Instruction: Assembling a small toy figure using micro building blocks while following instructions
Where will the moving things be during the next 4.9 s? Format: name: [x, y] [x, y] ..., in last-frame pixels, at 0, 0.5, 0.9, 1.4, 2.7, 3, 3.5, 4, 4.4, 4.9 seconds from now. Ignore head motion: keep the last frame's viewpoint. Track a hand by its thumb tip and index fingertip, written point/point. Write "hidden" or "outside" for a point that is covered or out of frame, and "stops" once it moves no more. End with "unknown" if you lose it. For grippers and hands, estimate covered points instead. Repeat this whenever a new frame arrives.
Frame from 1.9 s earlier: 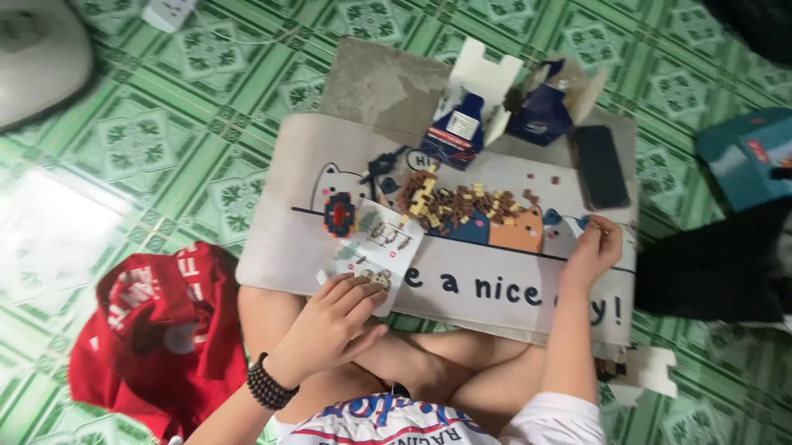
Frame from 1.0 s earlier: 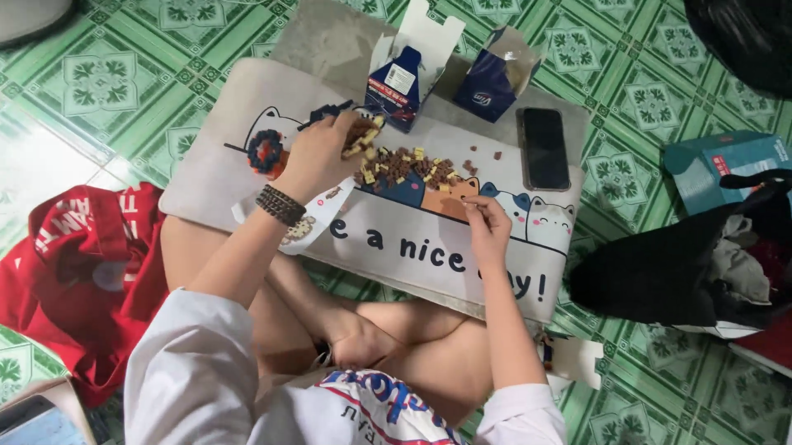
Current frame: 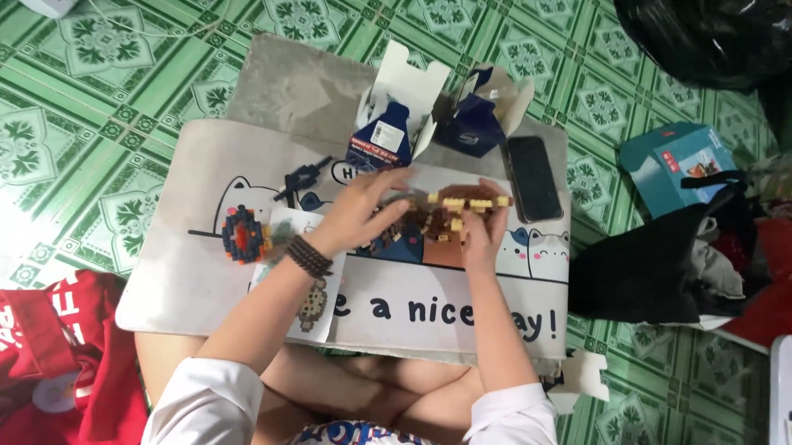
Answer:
brown and yellow block monkey figure: [465, 205] [464, 194] [463, 181] [451, 188] stops
white instruction sheet: [301, 278] [301, 278] [301, 278] [303, 265] [434, 284] [432, 283] [428, 287] [433, 287] [428, 289] [423, 295]
open blue carton with red label: [386, 130] [386, 130] [386, 130] [386, 130] [386, 130] [397, 123] [398, 154] [393, 133] [390, 127] [390, 127]
left hand: [409, 201]/[413, 177] [391, 210]/[397, 190] [374, 196]/[408, 188] [331, 354]/[324, 289] [426, 185]/[426, 130] [411, 164]/[399, 138] [388, 196]/[400, 217] [384, 171]/[401, 160] [404, 211]/[412, 183] [413, 248]/[425, 213]
right hand: [468, 204]/[486, 181] [454, 199]/[486, 184] [464, 185]/[486, 177] [456, 198]/[469, 179] [454, 223]/[435, 225] [450, 221]/[433, 226] [448, 224]/[429, 227] [437, 238]/[430, 247] [413, 263]/[413, 275] [409, 280]/[430, 293]

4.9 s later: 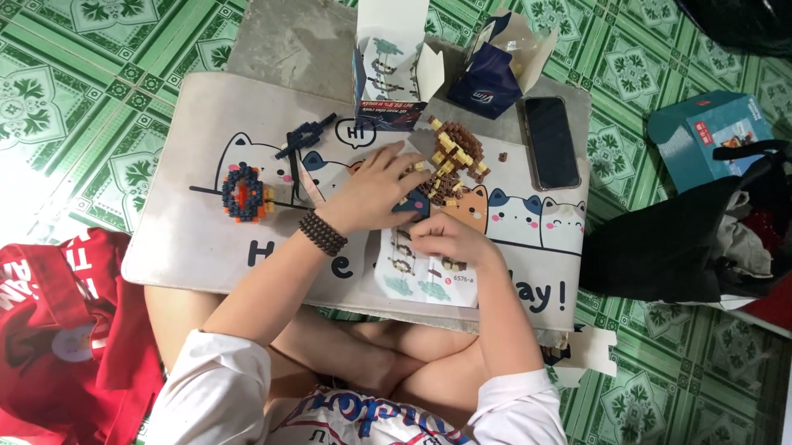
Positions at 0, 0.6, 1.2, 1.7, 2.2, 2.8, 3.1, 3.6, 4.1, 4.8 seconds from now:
white instruction sheet: [424, 263] [424, 233] [432, 256] stops
left hand: [416, 214]/[428, 177] [409, 161]/[409, 154] [416, 235]/[424, 214] [414, 215]/[412, 211] [380, 163]/[392, 155] [400, 181]/[404, 163] [412, 184]/[415, 171] [403, 182]/[407, 169] [403, 182]/[405, 167] [398, 173]/[404, 168]
right hand: [409, 246]/[430, 260] [387, 247]/[397, 230] [455, 186]/[445, 220] [433, 247]/[416, 244] [432, 246]/[419, 243] [441, 255]/[422, 244] [435, 249]/[417, 241] [433, 248]/[419, 242] [441, 229]/[427, 208] [469, 190]/[463, 181]

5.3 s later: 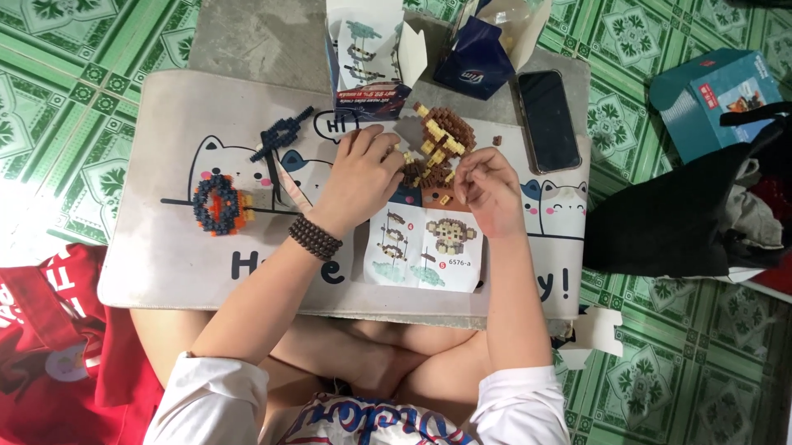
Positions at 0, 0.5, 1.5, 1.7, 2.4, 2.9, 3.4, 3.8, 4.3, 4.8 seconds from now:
white instruction sheet: [423, 248] [423, 248] [487, 254] [483, 254] [481, 260] [481, 260] [444, 254] [443, 255] [444, 254] [449, 251]
left hand: [400, 173]/[397, 161] [395, 166]/[395, 161] [390, 147]/[387, 150] [391, 148]/[386, 149] [392, 152]/[391, 154] [389, 153]/[389, 156] [390, 153]/[391, 155] [391, 154]/[392, 156] [391, 152]/[392, 155] [392, 147]/[390, 147]
right hand: [475, 170]/[465, 162] [511, 166]/[501, 165] [518, 277]/[505, 244] [512, 284]/[504, 248] [515, 286]/[508, 249] [524, 288]/[510, 250] [455, 276]/[479, 242] [455, 276]/[482, 242] [462, 271]/[477, 239] [461, 274]/[475, 241]

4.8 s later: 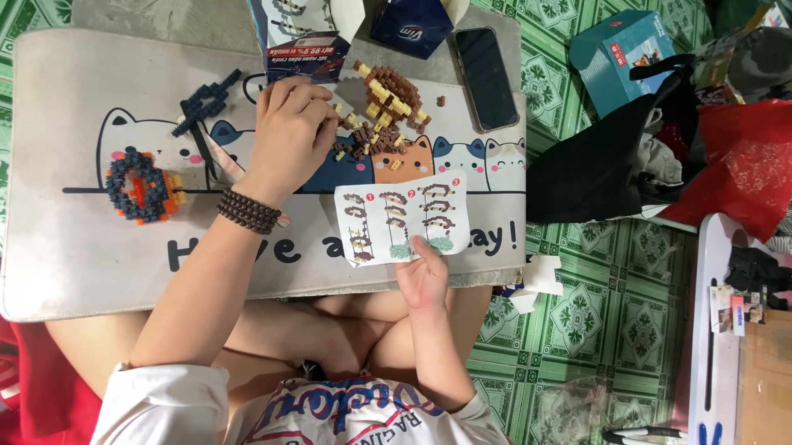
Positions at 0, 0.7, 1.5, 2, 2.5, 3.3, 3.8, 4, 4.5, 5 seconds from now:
white instruction sheet: [402, 220] [403, 220] [404, 220] [406, 218] [423, 216] [442, 219] [507, 224] [495, 216] [488, 214] [483, 215]
left hand: [332, 115]/[330, 116] [335, 126]/[335, 127] [333, 122]/[334, 125] [332, 123]/[333, 124] [319, 99]/[325, 101] [296, 96]/[303, 104] [292, 99]/[293, 108] [281, 97]/[280, 106] [288, 106]/[285, 114] [302, 111]/[302, 111]
right hand: [416, 241]/[426, 207] [425, 233]/[421, 208] [417, 240]/[425, 207] [419, 240]/[424, 208] [429, 238]/[446, 209] [442, 241]/[449, 231] [499, 241]/[527, 231] [496, 238]/[526, 231] [490, 237]/[522, 226] [492, 237]/[520, 223]

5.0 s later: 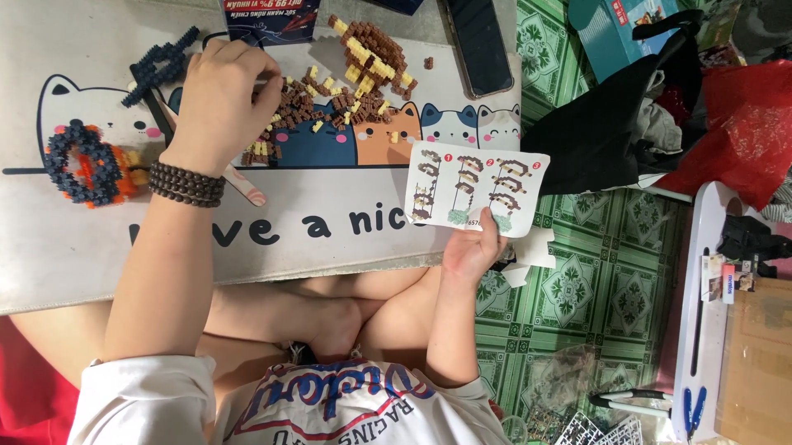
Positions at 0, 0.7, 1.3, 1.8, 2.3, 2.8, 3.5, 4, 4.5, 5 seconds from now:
brown and yellow block monkey figure: [374, 56] [374, 56] [374, 56] [374, 58] [398, 65] [373, 95] [375, 112] [362, 96] [372, 113] [373, 110]
white instruction sheet: [475, 189] [465, 188] [401, 200] [390, 203] [390, 203] [390, 203] [350, 220] [355, 228] stops
left hand: [273, 76]/[273, 77] [278, 80]/[281, 72] [322, 104]/[335, 85] [362, 127]/[355, 113] [357, 119]/[348, 58] [370, 125]/[355, 46] [355, 136]/[360, 73] [357, 127]/[343, 61] [356, 136]/[366, 72] [378, 147]/[370, 63]
right hand: [484, 213]/[514, 197] [484, 207]/[504, 194] [423, 197]/[501, 177] [381, 80]/[396, 30] [415, 80]/[423, 53] [400, 107]/[396, 79] [404, 220]/[418, 217] [452, 91]/[451, 99] [426, 130]/[388, 73] [396, 127]/[392, 81]

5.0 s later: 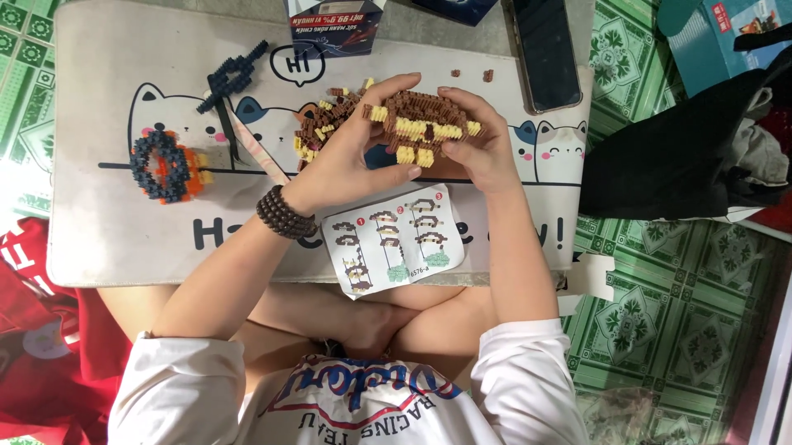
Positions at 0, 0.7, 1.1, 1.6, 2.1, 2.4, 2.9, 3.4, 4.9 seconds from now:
brown and yellow block monkey figure: [421, 125] [421, 125] [419, 124] [411, 120] [406, 114] [406, 116] [408, 117] [409, 111] [376, 89]
white instruction sheet: [394, 240] [394, 240] [394, 240] [394, 240] [394, 240] [394, 240] [394, 240] [394, 240] [417, 208]
left hand: [420, 165]/[418, 81] [423, 160]/[415, 82] [420, 158]/[408, 72] [418, 150]/[397, 98] [417, 147]/[396, 88] [415, 140]/[397, 98] [411, 130]/[397, 101] [412, 134]/[404, 83] [376, 118]/[353, 34]
right hand: [442, 144]/[444, 96] [446, 134]/[438, 102] [445, 135]/[435, 100] [450, 130]/[428, 109] [449, 129]/[427, 117] [446, 131]/[430, 134] [442, 134]/[427, 145] [455, 126]/[427, 110] [436, 199]/[469, 162]

